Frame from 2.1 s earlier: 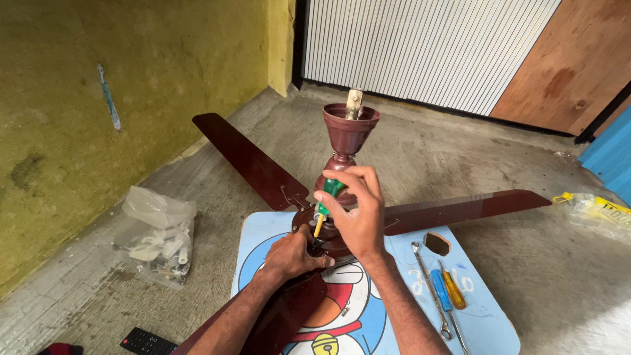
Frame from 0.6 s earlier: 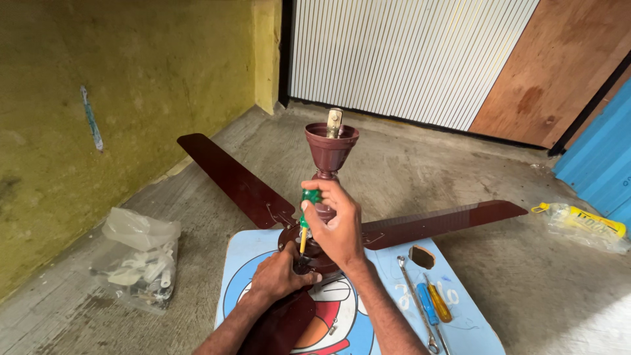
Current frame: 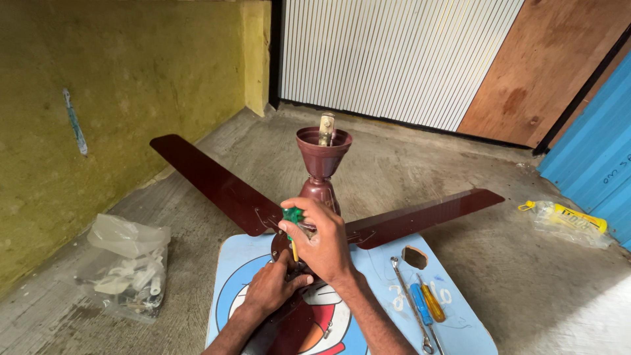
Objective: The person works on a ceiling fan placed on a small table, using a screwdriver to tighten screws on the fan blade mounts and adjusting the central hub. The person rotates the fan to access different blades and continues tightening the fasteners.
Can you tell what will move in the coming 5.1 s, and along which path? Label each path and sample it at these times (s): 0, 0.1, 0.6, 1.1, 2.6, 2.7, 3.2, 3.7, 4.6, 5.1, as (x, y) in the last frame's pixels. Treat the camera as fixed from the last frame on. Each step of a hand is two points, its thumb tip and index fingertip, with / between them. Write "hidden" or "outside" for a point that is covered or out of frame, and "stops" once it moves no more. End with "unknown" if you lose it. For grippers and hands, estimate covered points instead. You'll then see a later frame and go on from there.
green-handled screwdriver: (293, 227) (290, 225) (299, 220) (298, 223) (304, 222) (299, 222) (287, 227) (346, 222) (313, 291) (315, 286)
maroon fan blade: (284, 330) (281, 331) (276, 332) (276, 330) (278, 329) (279, 330) (277, 331) (272, 342) (296, 327) (293, 324)
left hand: (313, 280)/(290, 267) (312, 277)/(296, 257) (311, 279)/(289, 269) (311, 280)/(291, 263) (310, 277)/(289, 266) (309, 277)/(290, 268) (308, 275)/(291, 266) (305, 276)/(290, 268) (293, 274)/(293, 254) (292, 268)/(286, 265)
right hand: (281, 225)/(286, 206) (281, 226)/(280, 205) (290, 222)/(301, 198) (287, 219)/(299, 194) (291, 222)/(301, 194) (292, 221)/(296, 193) (284, 234)/(280, 206) (339, 228)/(328, 216) (300, 295)/(309, 269) (304, 288)/(307, 267)

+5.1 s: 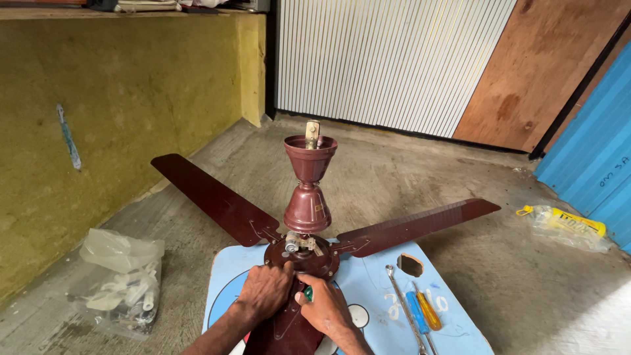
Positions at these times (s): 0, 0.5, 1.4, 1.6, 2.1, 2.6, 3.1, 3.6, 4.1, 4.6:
green-handled screwdriver: (309, 294) (309, 291) (307, 291) (309, 290) (309, 310) (346, 324) (349, 323) (350, 331) stops
maroon fan blade: (286, 333) (288, 335) (284, 338) (275, 347) outside outside stops
left hand: (287, 277)/(281, 274) (296, 268)/(283, 281) (291, 269)/(283, 264) (266, 284)/(257, 285) (217, 351)/outside (209, 334)/(199, 336) (240, 320)/(241, 320) (248, 290)/(246, 286) (254, 291)/(242, 272) (308, 240)/(304, 229)
right hand: (297, 296)/(301, 275) (297, 294)/(303, 279) (292, 290)/(297, 271) (296, 289)/(297, 271) (299, 307)/(301, 287) (336, 326)/(335, 317) (322, 315)/(325, 299) (331, 324)/(331, 307) (330, 325)/(331, 307) (413, 308)/(414, 295)

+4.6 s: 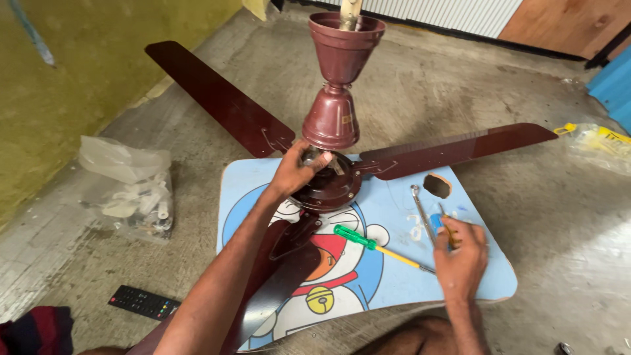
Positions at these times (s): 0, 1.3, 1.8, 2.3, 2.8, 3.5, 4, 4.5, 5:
amber-handled screwdriver: (452, 235) (342, 204) (336, 186) (337, 184) (337, 184) (337, 183) (340, 185) stops
left hand: (330, 156)/(325, 145) (328, 170)/(320, 148) (326, 176)/(320, 151) (328, 177)/(313, 146) (327, 175)/(319, 148) (329, 174)/(322, 149) stops
right hand: (442, 232)/(445, 220) (346, 199)/(337, 206) (338, 186)/(334, 193) (339, 185)/(336, 192) (339, 186)/(336, 193) (339, 184)/(337, 192) (342, 185)/(340, 192) (341, 182)/(337, 190) (338, 183)/(346, 171)

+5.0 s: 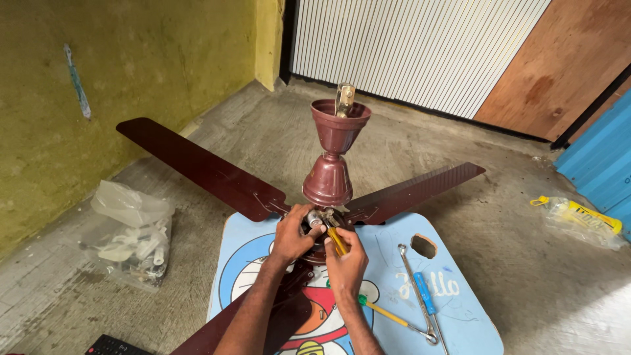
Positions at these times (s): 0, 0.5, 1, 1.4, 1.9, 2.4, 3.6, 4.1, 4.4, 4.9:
left hand: (324, 228)/(313, 203) (320, 229)/(313, 207) (323, 229)/(314, 206) (323, 229)/(313, 207) (324, 229)/(313, 207) (321, 230)/(312, 207) (324, 220)/(314, 212) (318, 213)/(313, 209) (317, 217)/(312, 208) (319, 226)/(315, 208)
right hand: (329, 240)/(338, 229) (327, 244)/(336, 232) (329, 245)/(337, 233) (329, 244)/(337, 233) (330, 244)/(337, 232) (328, 243)/(336, 231) (329, 234)/(331, 226) (323, 238)/(328, 226) (327, 227)/(330, 218) (331, 237)/(334, 223)

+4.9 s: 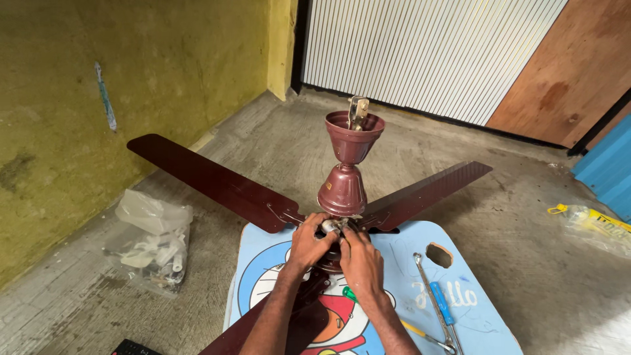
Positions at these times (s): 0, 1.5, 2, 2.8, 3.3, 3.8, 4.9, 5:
amber-handled screwdriver: hidden hidden (384, 266) (389, 281) (405, 297) stops
left hand: (333, 234)/(329, 216) (334, 239)/(330, 215) (335, 240)/(323, 207) (335, 241)/(328, 216) (332, 224)/(327, 219) (332, 224)/(328, 222) (346, 239)/(328, 209) (348, 241)/(330, 211)
right hand: (344, 244)/(347, 231) (344, 234)/(343, 226) (377, 262)/(382, 256) (384, 283)/(386, 273) (335, 234)/(339, 242) (347, 236)/(348, 242) (347, 257)/(347, 244) (350, 264)/(348, 249)

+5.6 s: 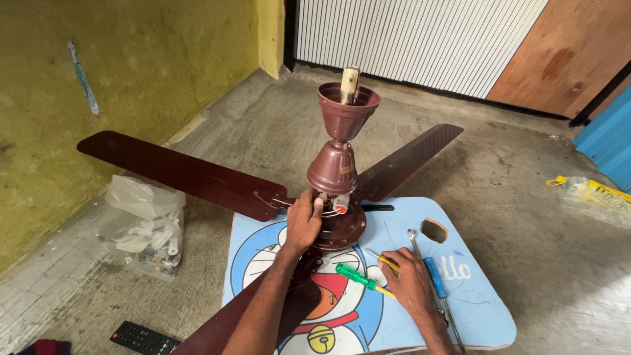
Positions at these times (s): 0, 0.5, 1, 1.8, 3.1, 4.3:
left hand: (320, 200)/(316, 190) (339, 206)/(320, 190) (332, 202)/(322, 193) (323, 201)/(326, 195) (310, 247)/(302, 207) (325, 253)/(330, 240)
right hand: (381, 265)/(385, 256) (380, 262)/(384, 253) (382, 265)/(384, 256) (341, 300)/(334, 290) (357, 290)/(353, 276) (351, 297)/(345, 289)

